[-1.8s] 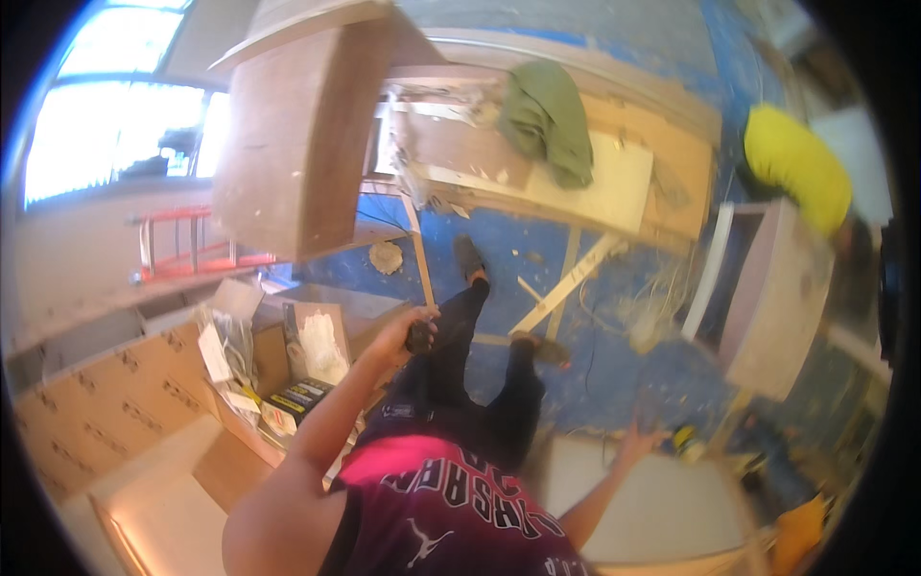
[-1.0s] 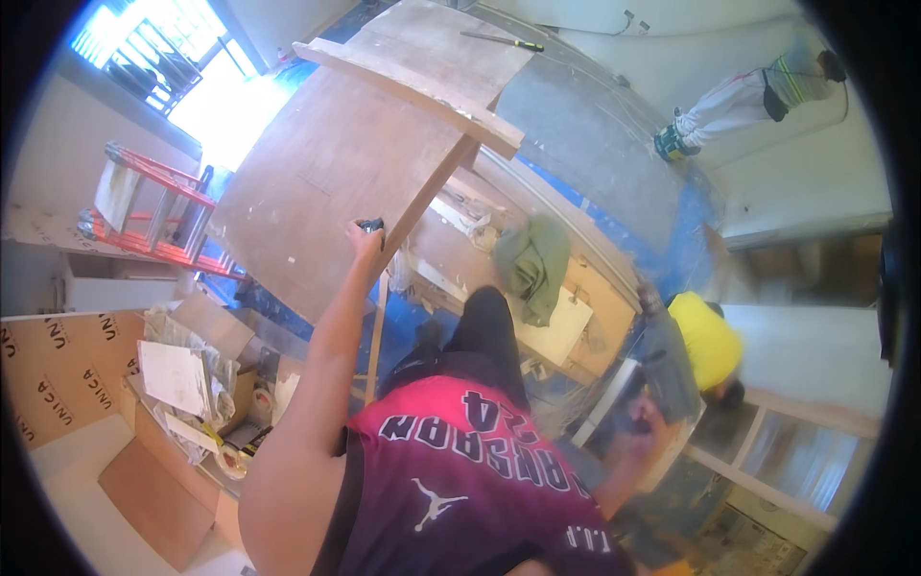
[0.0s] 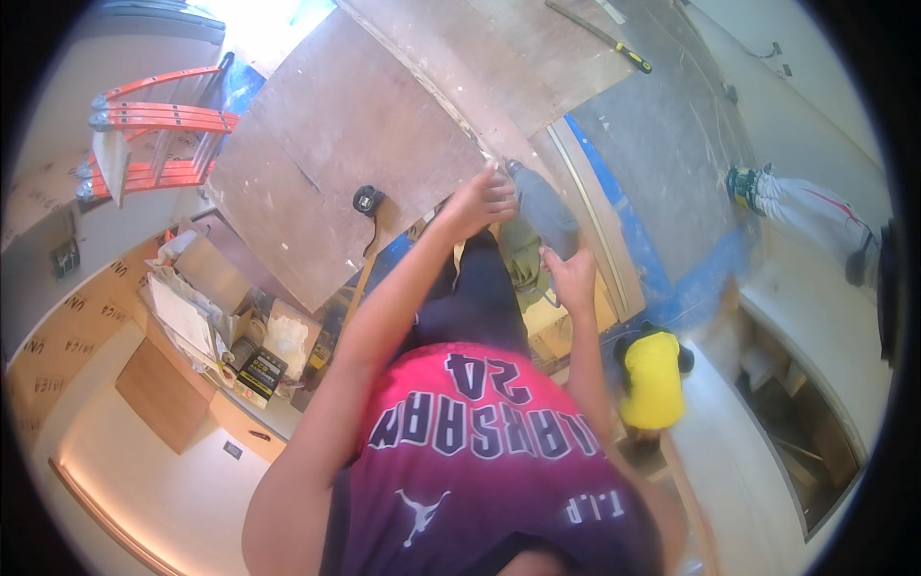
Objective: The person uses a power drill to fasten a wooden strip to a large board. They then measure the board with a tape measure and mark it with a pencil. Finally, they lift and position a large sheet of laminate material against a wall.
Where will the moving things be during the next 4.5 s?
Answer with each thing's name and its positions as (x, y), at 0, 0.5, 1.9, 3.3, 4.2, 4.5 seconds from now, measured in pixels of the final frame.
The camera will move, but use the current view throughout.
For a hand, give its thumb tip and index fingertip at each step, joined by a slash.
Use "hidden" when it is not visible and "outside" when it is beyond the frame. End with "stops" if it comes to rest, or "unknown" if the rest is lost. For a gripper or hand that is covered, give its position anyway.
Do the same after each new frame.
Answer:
gray corded power drill: (544, 210) (547, 185) (511, 144) (509, 140) (514, 145) (506, 137)
left hand: (492, 167)/(500, 178) (525, 139)/(527, 149) (548, 158)/(544, 144) (549, 149)/(540, 144) (554, 163)/(542, 155) (546, 153)/(536, 145)
right hand: (544, 252)/(557, 228) (552, 223)/(567, 187) (541, 197)/(547, 166) (540, 182)/(544, 160) (538, 199)/(546, 179) (530, 187)/(536, 169)

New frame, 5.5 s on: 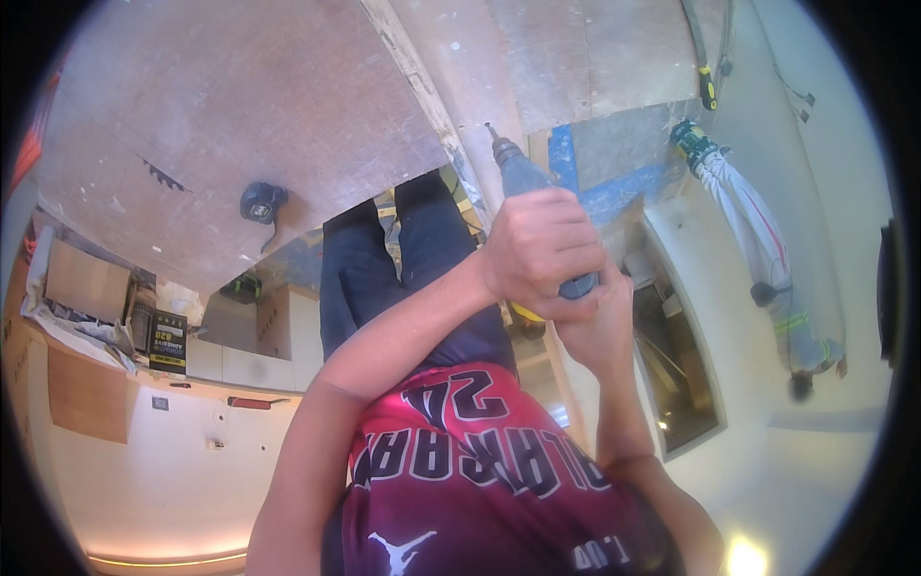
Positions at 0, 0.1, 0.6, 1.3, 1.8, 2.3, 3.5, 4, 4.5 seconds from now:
gray corded power drill: (525, 180) (528, 182) (527, 183) (525, 191) (527, 198) (594, 208) hidden hidden hidden
left hand: (602, 283)/(587, 265) (604, 284)/(588, 266) (597, 284)/(589, 265) (593, 292)/(582, 273) (589, 302)/(588, 281) (478, 184)/(487, 156) outside unknown
right hand: (553, 289)/(572, 229) (555, 289)/(574, 229) (555, 282)/(570, 254) (555, 286)/(567, 258) (556, 298)/(566, 262) (577, 274)/(618, 229) unknown

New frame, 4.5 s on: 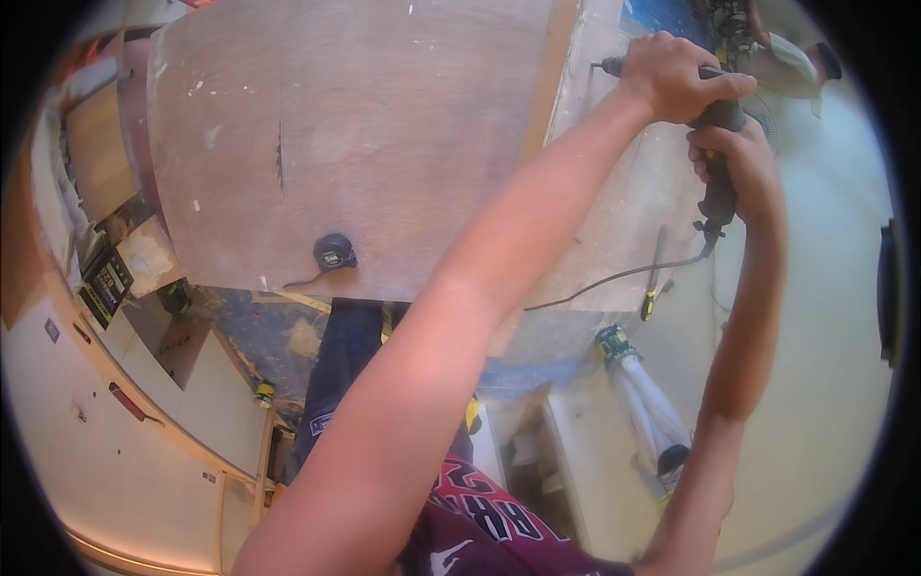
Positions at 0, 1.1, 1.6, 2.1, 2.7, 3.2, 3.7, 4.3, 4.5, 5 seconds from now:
gray corded power drill: (705, 89) (637, 275) (680, 159) (676, 127) (677, 117) (676, 125) (683, 161) (682, 153) (689, 156) (683, 148)
left hand: (746, 92)/(708, 85) (553, 94)/(542, 44) (556, 93)/(548, 41) (559, 98)/(545, 45) (559, 91)/(547, 36) (559, 110)/(546, 60) (560, 118)/(557, 46) (569, 171)/(580, 130) (568, 169)/(578, 128) (564, 187)/(579, 128)
right hand: (698, 132)/(693, 130) (623, 312)/(628, 293) (667, 203)/(665, 188) (671, 168)/(669, 155) (681, 158)/(675, 154) (681, 168)/(679, 151) (676, 205)/(679, 185) (680, 195)/(684, 173) (684, 199)/(687, 175) (681, 188)/(683, 169)

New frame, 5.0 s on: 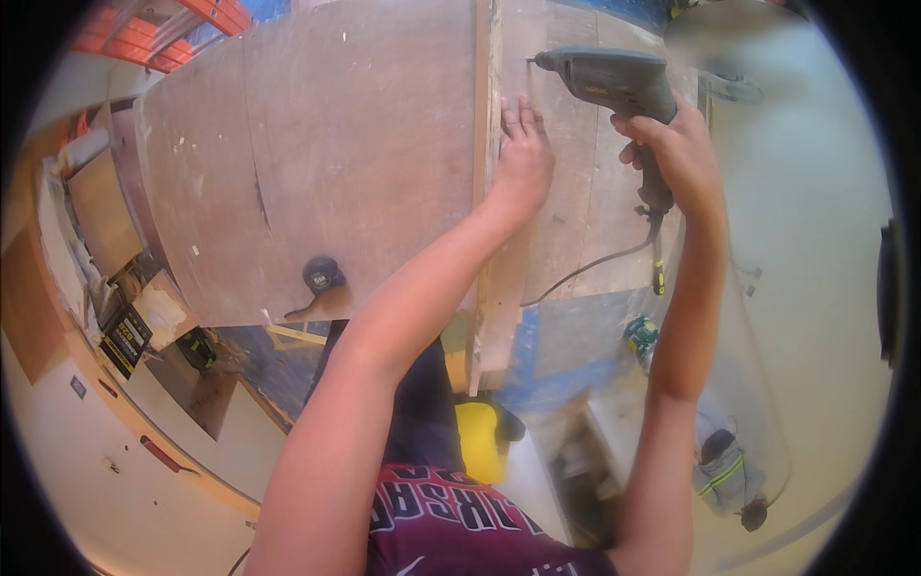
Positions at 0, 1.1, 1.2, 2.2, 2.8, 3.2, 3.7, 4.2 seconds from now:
gray corded power drill: (616, 81) (596, 68) (594, 69) (586, 70) (656, 290) (582, 355) (568, 353) (564, 351)
left hand: (534, 171)/(529, 106) (531, 153)/(528, 109) (531, 153)/(529, 109) (531, 153)/(530, 110) (510, 56)/(517, 42) (490, 37)/(500, 34) (501, 33)/(489, 20) (483, 29)/(480, 26)
right hand: (626, 120)/(627, 103) (620, 113)/(620, 108) (619, 112)/(618, 106) (615, 118)/(617, 100) (585, 300)/(602, 282) (518, 372)/(550, 347) (511, 374)/(534, 352) (511, 367)/(527, 350)

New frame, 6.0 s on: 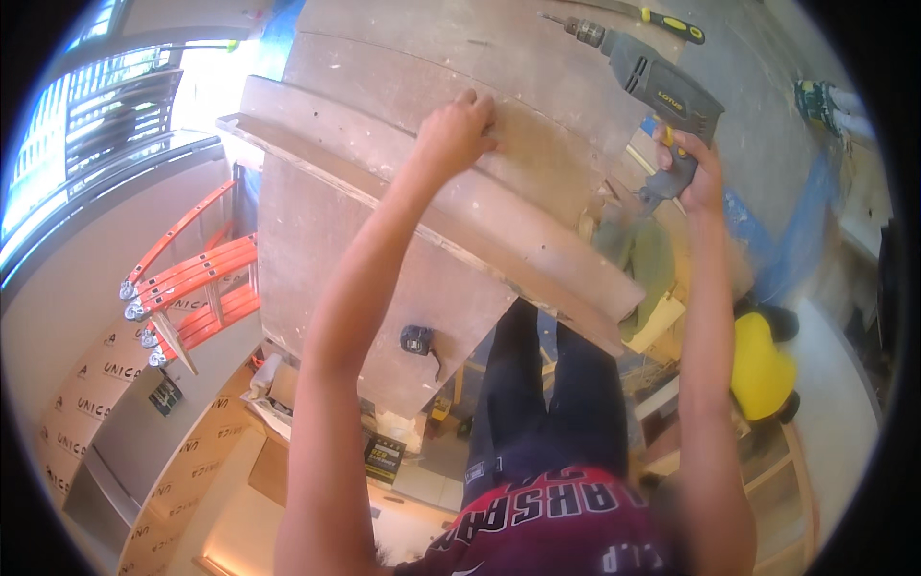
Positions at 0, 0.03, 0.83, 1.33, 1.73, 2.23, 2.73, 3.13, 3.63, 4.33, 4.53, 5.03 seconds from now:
black tape measure: (416, 340) (416, 340) (416, 340) (416, 340) (416, 340) (410, 358) stops
gray corded power drill: (662, 86) (656, 82) (604, 46) (598, 39) stops
long L-shaped wooden strip: (449, 206) (449, 206) (449, 206) (431, 185) (430, 128) (441, 116) (366, 188) (389, 220) (354, 263) (370, 281) (368, 280) (350, 252)
left hand: (488, 119)/(480, 100) (489, 134)/(482, 117) (367, 172)/(295, 189) (447, 210)/(401, 195) (420, 226)/(367, 217) (436, 351)/(411, 343) stops
right hand: (677, 134)/(661, 117) (674, 127)/(656, 112) (620, 65)/(648, 75) (626, 278)/(628, 257) (629, 223)/(637, 207) (643, 238)/(650, 218) (560, 265)/(566, 232) (585, 305)/(586, 277) (516, 255)/(480, 223) (498, 239)/(455, 215) (499, 239)/(458, 213) (502, 222)/(463, 192)

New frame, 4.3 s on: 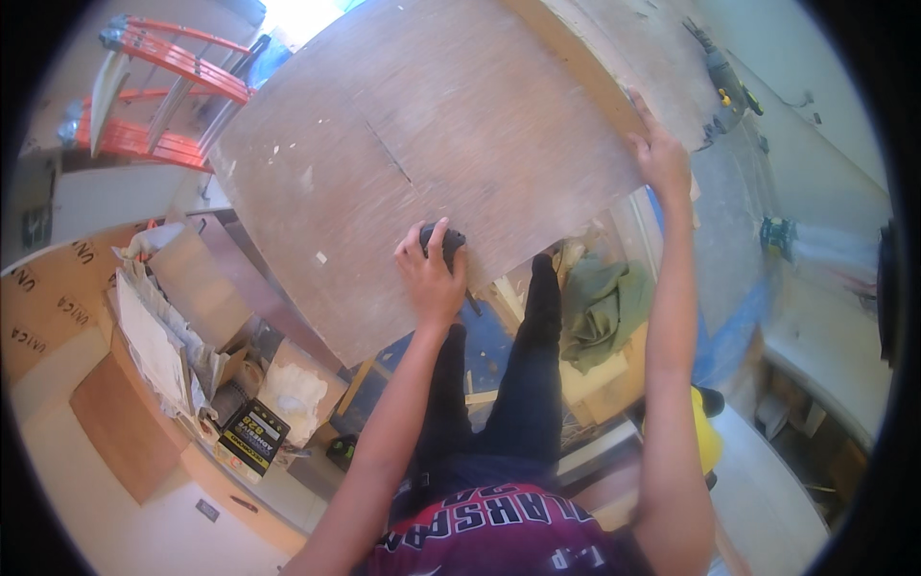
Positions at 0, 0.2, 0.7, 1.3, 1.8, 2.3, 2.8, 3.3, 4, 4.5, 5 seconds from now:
black tape measure: (442, 243) (442, 242) (441, 243) (443, 244) (443, 242) (444, 244) (439, 245) (444, 246) (443, 247) (437, 255) (412, 260)
long L-shaped wooden strip: (590, 55) (593, 51) (560, 36) (526, 1) (554, 17) (570, 32) (582, 23) (591, 50) (619, 53) (610, 48) (612, 57)
left hand: (460, 250)/(446, 222) (461, 249)/(446, 221) (466, 250)/(450, 222) (468, 252)/(449, 219) (464, 252)/(450, 223) (465, 255)/(450, 224) (459, 253)/(443, 225) (461, 253)/(447, 225) (457, 253)/(444, 225) (457, 257)/(427, 233) (436, 260)/(394, 241)
right hand: (635, 138)/(633, 90) (637, 138)/(636, 91) (634, 133)/(629, 89) (640, 134)/(638, 95) (637, 136)/(638, 96) (638, 176)/(643, 135) (626, 109)/(624, 70) (648, 147)/(649, 106) (640, 103)/(639, 67) (647, 99)/(644, 64) (641, 96)/(638, 59)

